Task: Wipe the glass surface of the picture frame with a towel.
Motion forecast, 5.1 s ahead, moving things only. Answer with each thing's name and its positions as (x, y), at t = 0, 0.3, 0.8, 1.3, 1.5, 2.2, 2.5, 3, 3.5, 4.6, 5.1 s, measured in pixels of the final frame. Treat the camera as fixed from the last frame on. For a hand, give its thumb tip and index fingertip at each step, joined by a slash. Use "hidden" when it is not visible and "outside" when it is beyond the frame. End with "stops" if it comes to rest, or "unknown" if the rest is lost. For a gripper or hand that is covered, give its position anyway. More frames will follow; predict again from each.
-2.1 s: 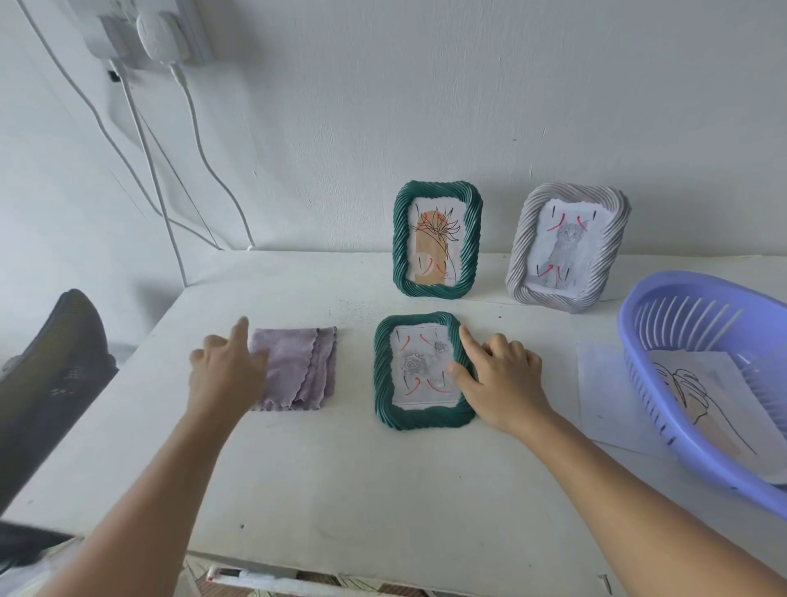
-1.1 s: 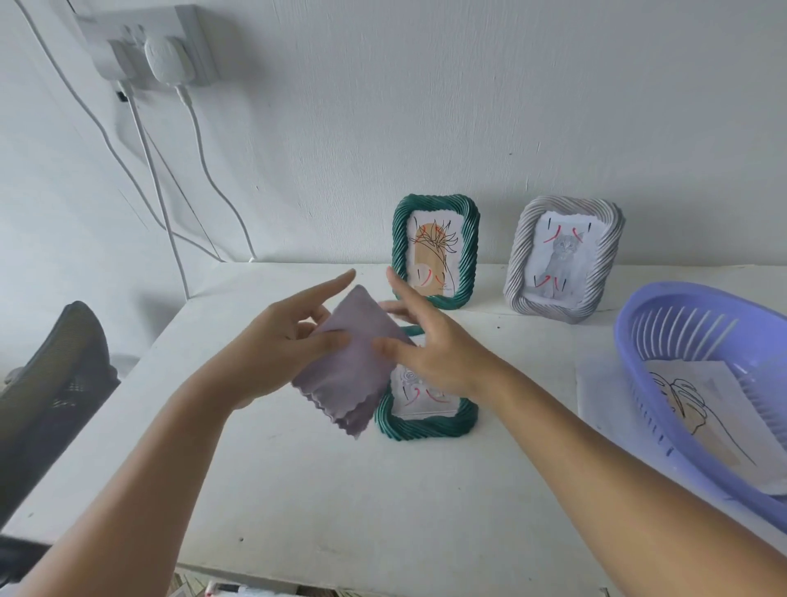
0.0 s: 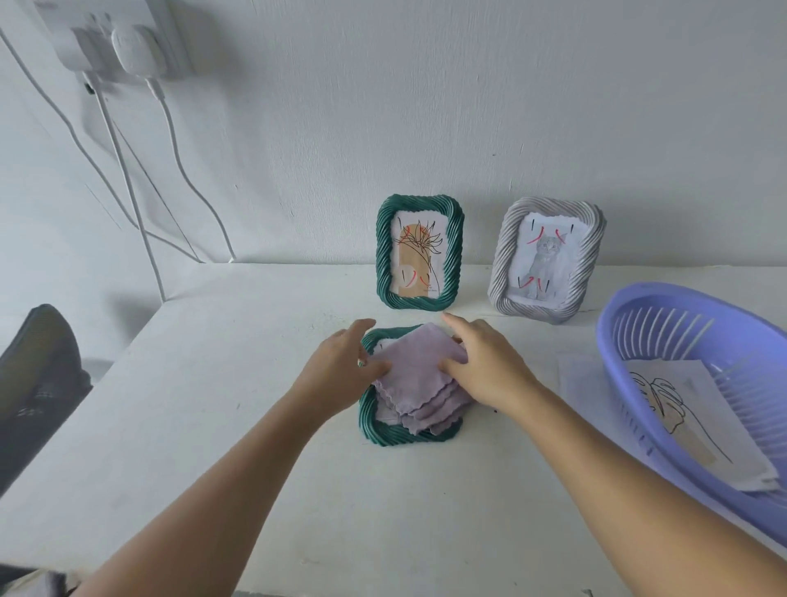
purple cloth: (422, 378) (407, 382) (417, 374) (415, 368) (395, 366) (407, 357) (411, 369) (403, 357) (389, 347) (426, 378) (430, 392)
left hand: (388, 359)/(373, 319) (387, 410)/(364, 331) (381, 432)/(363, 336) (380, 439)/(363, 336) stops
right hand: (446, 360)/(442, 314) (401, 358)/(403, 333) (419, 368)/(412, 355) (417, 355)/(408, 345) (398, 358)/(388, 351) (409, 348)/(403, 343) (413, 360)/(400, 351) (402, 347)/(388, 340) (390, 347)/(377, 342) (424, 373)/(416, 361) (427, 385)/(413, 373)

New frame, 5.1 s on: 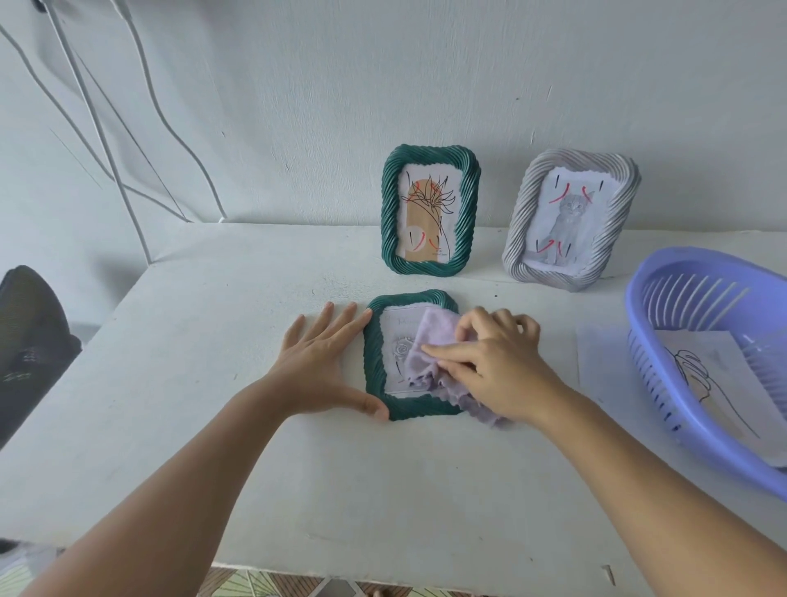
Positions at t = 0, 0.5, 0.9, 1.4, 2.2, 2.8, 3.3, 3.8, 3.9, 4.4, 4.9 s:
purple cloth: (440, 362) (445, 354) (445, 358) (431, 348) (445, 359) (436, 349) (439, 352) (451, 366) (469, 379) (449, 365) (475, 364)
left hand: (390, 412)/(370, 302) (390, 413)/(370, 303) (389, 413)/(370, 303) (389, 413)/(369, 304) (389, 413)/(369, 304) (389, 414)/(369, 304) (390, 414)/(370, 304) (390, 414)/(371, 303) (390, 412)/(371, 302) (390, 413)/(370, 303) (416, 357)/(391, 277)
right hand: (438, 355)/(423, 343) (437, 348)/(425, 337) (432, 349)/(416, 340) (417, 343)/(403, 333) (429, 346)/(414, 338) (424, 343)/(416, 338) (421, 347)/(413, 341) (437, 357)/(423, 348) (451, 365)/(434, 354) (434, 358)/(420, 340) (476, 333)/(471, 294)

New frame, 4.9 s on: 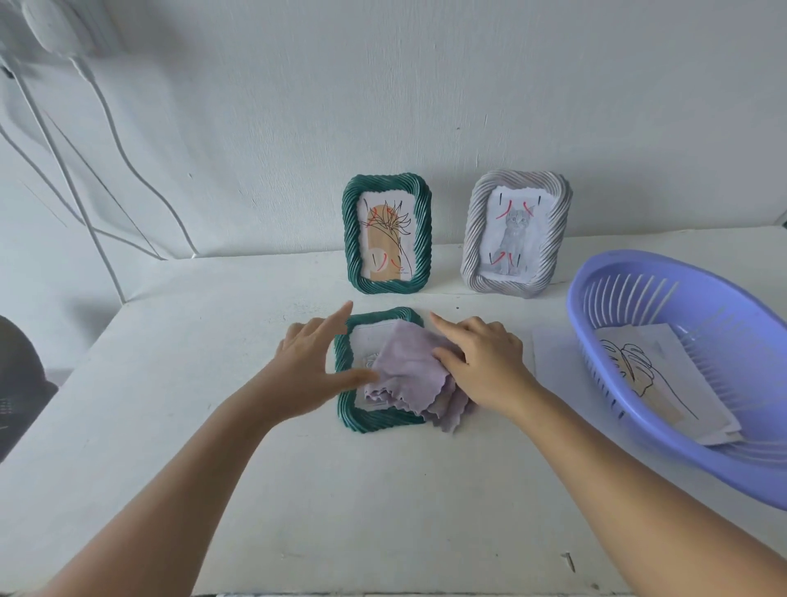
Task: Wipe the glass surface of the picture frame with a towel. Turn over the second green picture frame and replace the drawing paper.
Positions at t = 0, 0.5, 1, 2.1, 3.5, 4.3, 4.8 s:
purple cloth: (416, 370) (415, 368) (339, 366) (268, 382) stops
green picture frame with gray sketch: (384, 369) (384, 369) (384, 369) (385, 369) (330, 297) (255, 247) (255, 249)
left hand: (379, 371)/(353, 298) (402, 346)/(378, 305) (303, 343)/(289, 295) (359, 357)/(333, 339) (308, 319)/(268, 249) (240, 275)/(216, 214) (242, 275)/(222, 224)
right hand: (438, 344)/(431, 308) (440, 333)/(442, 275) (420, 330)/(428, 302) (402, 347)/(420, 310) (359, 304)/(380, 233) (285, 267)/(297, 194) (288, 269)/(292, 200)

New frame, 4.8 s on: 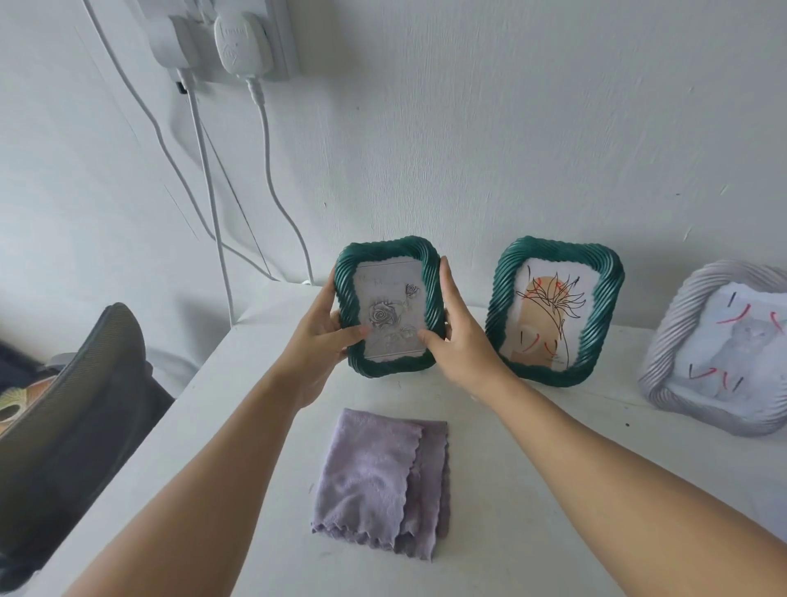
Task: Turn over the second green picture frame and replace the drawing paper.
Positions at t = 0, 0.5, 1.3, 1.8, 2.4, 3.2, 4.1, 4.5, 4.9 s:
green picture frame with orange drawing: (555, 310) (555, 310) (552, 313) (563, 336) (582, 391) (633, 415) (559, 495) (556, 501) (555, 501)
orange flower drawing paper: (553, 313) (553, 313) (551, 314) (562, 337) (581, 392) (631, 418) hidden hidden hidden
left hand: (368, 332)/(356, 269) (369, 335)/(326, 279) (533, 302)/(499, 241) (524, 348)/(514, 261) (537, 405)/(521, 307) (685, 401)/(581, 304) (514, 429)/(508, 401) (517, 430)/(510, 409) (509, 423)/(510, 408)
right hand: (417, 331)/(442, 256) (418, 342)/(450, 267) (574, 336)/(643, 272) (593, 355)/(664, 279) (624, 420)/(698, 331) (643, 454)/(761, 373) (589, 472)/(623, 412) (600, 465)/(611, 428) (601, 427)/(614, 443)

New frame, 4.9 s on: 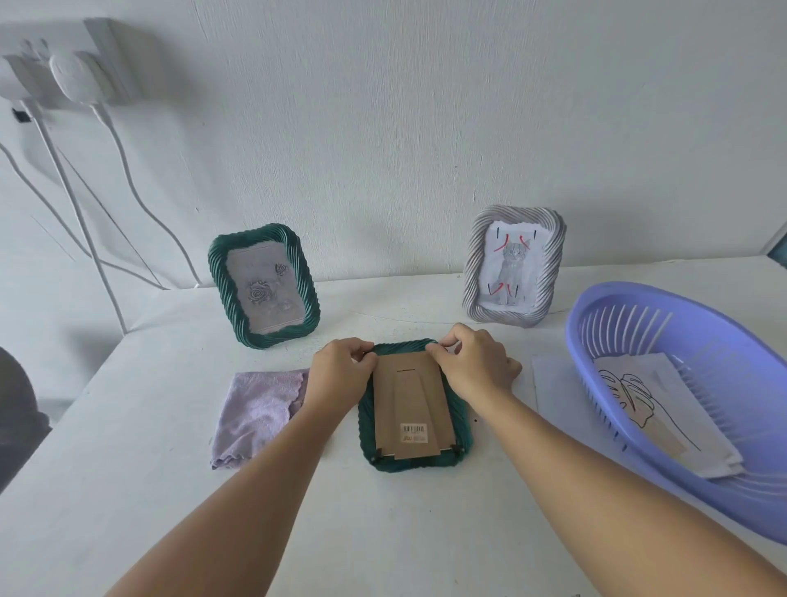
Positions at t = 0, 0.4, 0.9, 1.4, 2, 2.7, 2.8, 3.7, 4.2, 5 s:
green picture frame with orange drawing: (414, 405) (414, 405) (414, 405) (409, 396) (405, 382) (405, 384) (405, 384) (406, 384) (407, 384) (435, 387)
brown cardboard frame backing: (412, 404) (413, 403) (412, 404) (408, 396) (404, 382) (404, 382) (404, 383) (405, 383) (407, 384) (434, 386)
left hand: (368, 353)/(371, 344) (358, 354)/(371, 343) (359, 353)/(369, 339) (360, 383)/(352, 350) (380, 450)/(377, 425) (374, 449)/(370, 426) (374, 449)/(372, 427) (377, 450)/(379, 438) (359, 383)/(359, 353) (388, 379)/(387, 366)
right hand: (433, 340)/(446, 351) (436, 339)/(447, 350) (449, 342)/(445, 345) (450, 367)/(448, 338) (436, 429)/(438, 413) (436, 441)/(437, 418) (436, 442)/(437, 419) (436, 440)/(436, 425) (460, 372)/(450, 344) (481, 374)/(478, 345)

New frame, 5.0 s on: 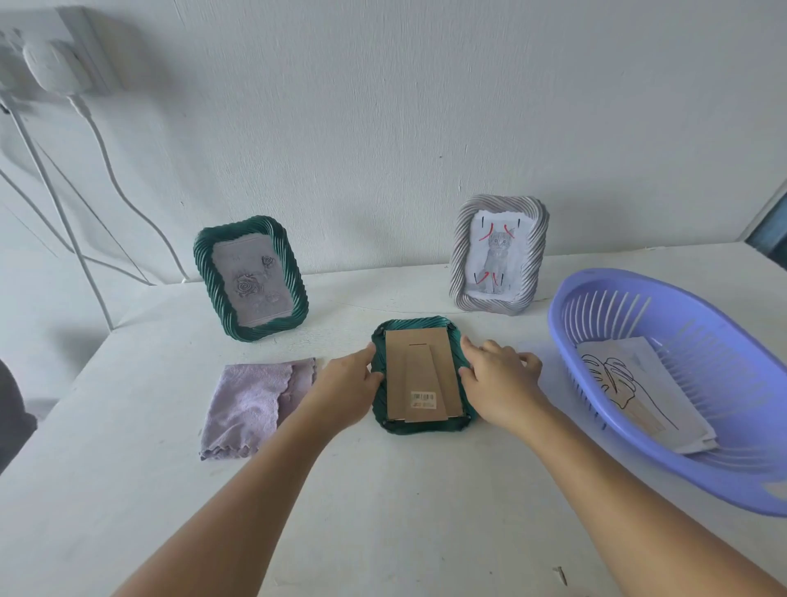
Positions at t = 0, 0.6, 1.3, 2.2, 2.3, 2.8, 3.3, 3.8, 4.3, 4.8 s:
brown cardboard frame backing: (422, 374) (422, 374) (422, 371) (417, 352) (404, 349) (341, 366) (317, 379) (323, 386) (322, 377) (322, 377)
orange flower drawing paper: hidden hidden hidden (410, 389) (410, 389) (410, 389) (410, 389) (410, 389) (421, 372) (430, 370)
left hand: (376, 368)/(376, 355) (377, 362)/(382, 338) (378, 364)/(385, 340) (383, 341)/(381, 303) (369, 340)/(367, 305) (311, 356)/(312, 329) (291, 373)/(290, 342) (298, 368)/(299, 345) (383, 356)/(380, 329) (383, 358)/(379, 328)
right hand: (468, 361)/(465, 333) (413, 357)/(430, 331) (407, 366)/(433, 357) (439, 327)/(452, 296) (436, 328)/(443, 298) (360, 353)/(372, 314) (336, 372)/(348, 334) (351, 365)/(351, 340) (434, 356)/(449, 341) (443, 359)/(457, 314)

